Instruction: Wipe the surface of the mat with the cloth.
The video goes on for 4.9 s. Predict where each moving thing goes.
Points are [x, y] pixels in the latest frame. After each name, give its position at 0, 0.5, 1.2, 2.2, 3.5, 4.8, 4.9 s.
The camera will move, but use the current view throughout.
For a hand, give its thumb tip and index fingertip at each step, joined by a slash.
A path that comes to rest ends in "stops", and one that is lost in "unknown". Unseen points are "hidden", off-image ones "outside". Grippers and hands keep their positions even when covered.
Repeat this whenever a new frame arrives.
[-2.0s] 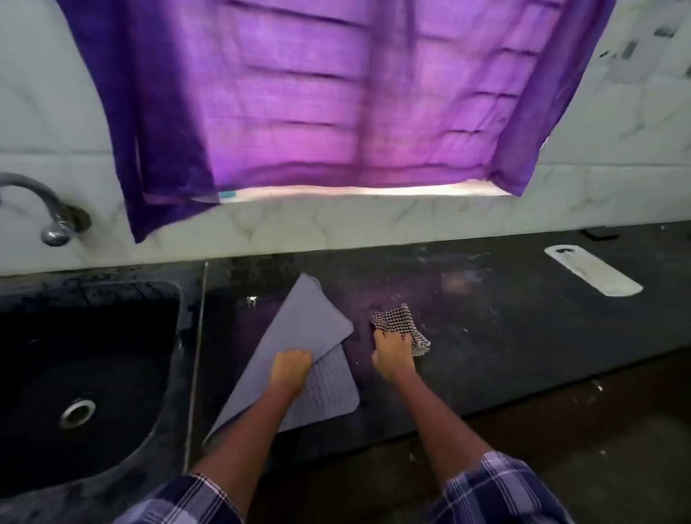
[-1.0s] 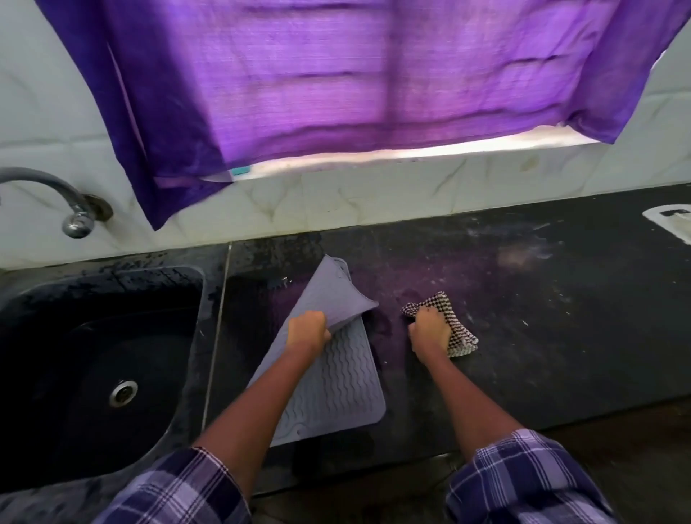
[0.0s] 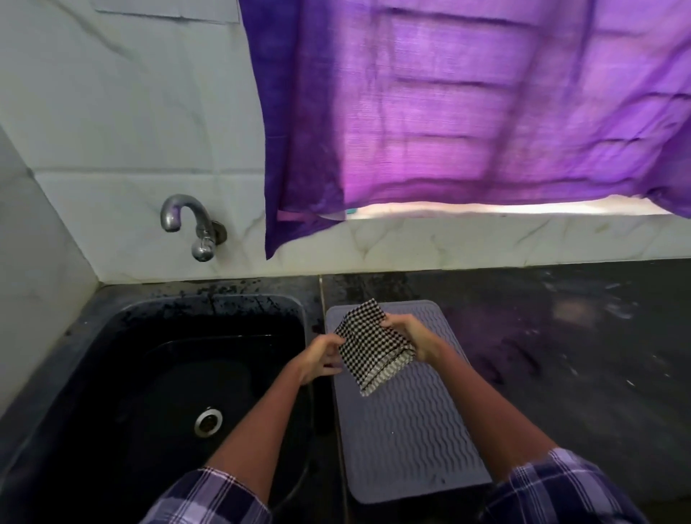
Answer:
black-and-white checkered cloth: [374, 346] [380, 347] [354, 315] [357, 316] [362, 369] [370, 387] [370, 394]
left hand: [346, 344]/[351, 342] [369, 340]/[376, 338] [333, 345]/[325, 296] [333, 347]/[325, 306] [319, 328]/[327, 309] [343, 375]/[337, 361] [342, 379]/[337, 365]
right hand: [379, 329]/[364, 323] [370, 331]/[377, 336] [344, 313]/[339, 303] [348, 318]/[334, 309] [357, 363]/[339, 365] [363, 381]/[348, 381] [358, 387]/[349, 387]

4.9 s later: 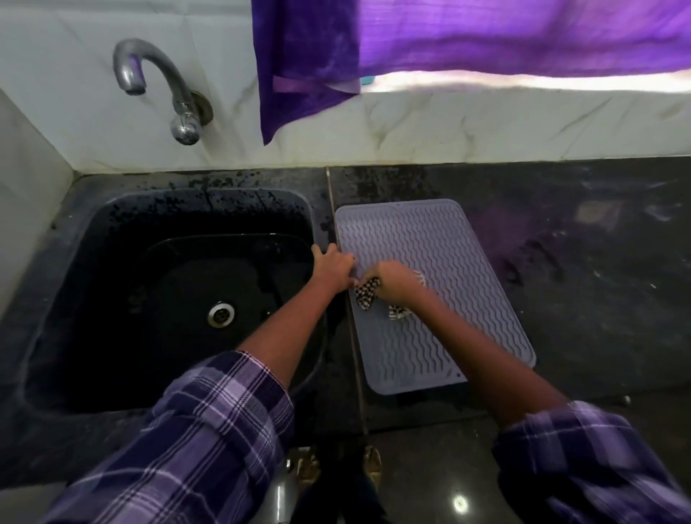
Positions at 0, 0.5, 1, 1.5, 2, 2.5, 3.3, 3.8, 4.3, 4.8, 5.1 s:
black-and-white checkered cloth: [384, 294] [399, 359] [409, 360] [439, 372] [415, 296] [388, 204] [387, 234] [393, 261] [390, 251] [409, 318] [405, 303]
left hand: [355, 279]/[349, 265] [353, 284]/[346, 257] [370, 320]/[356, 283] [369, 323]/[357, 280] [359, 297]/[352, 265] [352, 265]/[343, 219] [352, 264]/[341, 217] [351, 264]/[340, 216] [356, 283]/[346, 249] [357, 288]/[345, 266] [360, 315]/[358, 275]
right hand: [372, 286]/[362, 286] [393, 353]/[374, 350] [407, 347]/[380, 350] [429, 361]/[410, 371] [417, 287]/[392, 286] [380, 207]/[366, 193] [382, 230]/[366, 228] [386, 253]/[368, 248] [377, 246]/[365, 240] [405, 309]/[381, 305] [394, 298]/[380, 291]

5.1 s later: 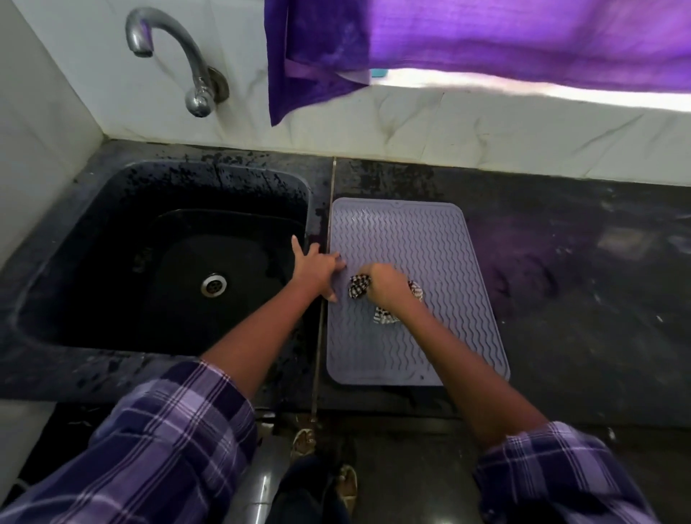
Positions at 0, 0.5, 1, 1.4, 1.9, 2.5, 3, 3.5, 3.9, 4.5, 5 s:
black-and-white checkered cloth: [382, 295] [381, 312] [388, 341] [399, 399] [417, 383] [447, 382] [445, 365] [412, 305] [382, 278] [403, 237] [375, 209]
left hand: [335, 301]/[341, 262] [335, 300]/[337, 264] [334, 302]/[334, 272] [344, 330]/[340, 286] [343, 332]/[339, 292] [344, 333]/[339, 293] [343, 331]/[341, 293] [392, 293]/[382, 299] [386, 284]/[374, 284] [361, 266]/[352, 221] [337, 240]/[339, 211]
right hand: [371, 287]/[360, 280] [376, 303]/[357, 292] [387, 332]/[363, 323] [395, 382]/[370, 375] [403, 373]/[385, 363] [413, 367]/[412, 358] [434, 354]/[413, 337] [407, 293]/[406, 277] [399, 268]/[427, 242] [406, 233]/[404, 220] [375, 216]/[373, 200]

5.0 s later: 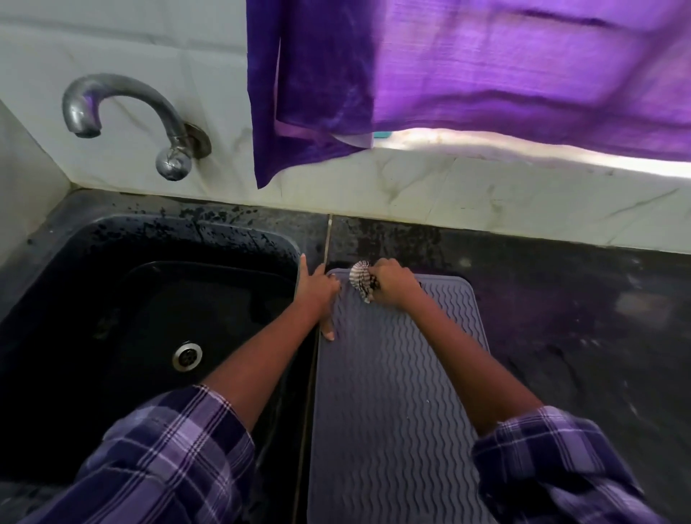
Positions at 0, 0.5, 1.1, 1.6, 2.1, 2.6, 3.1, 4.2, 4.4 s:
black-and-white checkered cloth: [374, 282] [380, 313] [376, 329] [407, 325] [400, 351] [408, 435] [394, 435] [392, 488] outside
left hand: [329, 322]/[333, 283] [335, 338]/[334, 264] [336, 338]/[339, 269] [352, 358]/[353, 295] [360, 404]/[365, 339] [363, 420]/[362, 350] [330, 499]/[350, 390] [327, 509]/[332, 404] [312, 498]/[334, 401]
right hand: [373, 292]/[371, 270] [383, 306]/[376, 301] [384, 320]/[374, 320] [404, 326]/[397, 314] [399, 350]/[391, 335] [401, 437]/[393, 423] [384, 427]/[378, 413] [396, 493]/[386, 472] outside/[340, 501]

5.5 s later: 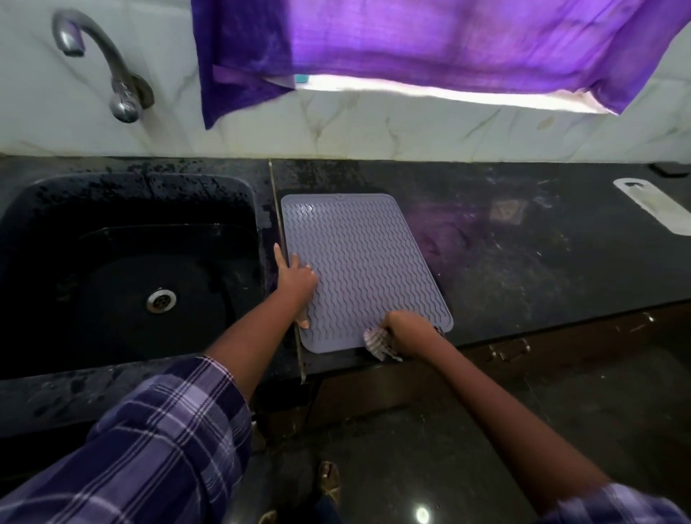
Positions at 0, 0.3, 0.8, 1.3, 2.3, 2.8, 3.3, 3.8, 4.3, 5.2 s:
black-and-white checkered cloth: [388, 340] [383, 290] [350, 200] [340, 216] [356, 210] [371, 267] [365, 249] [380, 293] [387, 332] [367, 338]
left hand: [304, 315]/[308, 272] [303, 291]/[296, 268] [315, 245]/[299, 203] [310, 241]/[298, 198] [330, 258]/[315, 209] [330, 256]/[315, 214] [338, 290]/[328, 238] [342, 289]/[341, 245] [347, 316]/[340, 267] [319, 326]/[330, 276]
right hand: [387, 333]/[385, 329] [388, 281]/[380, 285] [350, 206]/[342, 196] [343, 208]/[333, 211] [354, 204]/[344, 200] [371, 266]/[362, 260] [362, 245]/[356, 243] [385, 285]/[383, 290] [384, 327]/[377, 322] [359, 331]/[355, 324]

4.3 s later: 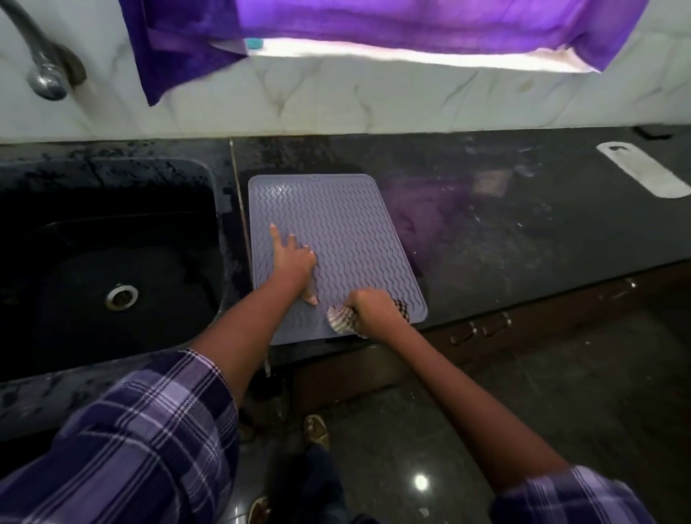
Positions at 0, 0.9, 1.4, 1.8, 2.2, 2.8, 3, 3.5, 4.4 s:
black-and-white checkered cloth: [358, 317] [337, 324] [356, 323] [318, 262] [295, 283] [355, 276] [369, 299] [352, 178] [340, 183]
left hand: [317, 302]/[309, 251] [286, 315]/[298, 261] [288, 316]/[293, 258] [237, 241]/[243, 228] [258, 261]/[256, 241] [284, 264]/[273, 241] [299, 257]/[288, 232] [323, 225]/[306, 181] [326, 233]/[306, 182]
right hand: [355, 311]/[348, 306] [327, 318]/[324, 310] [338, 312]/[338, 310] [324, 255]/[314, 262] [288, 281]/[281, 270] [353, 272]/[347, 267] [377, 288]/[371, 297] [350, 174]/[340, 170] [335, 177]/[327, 178]

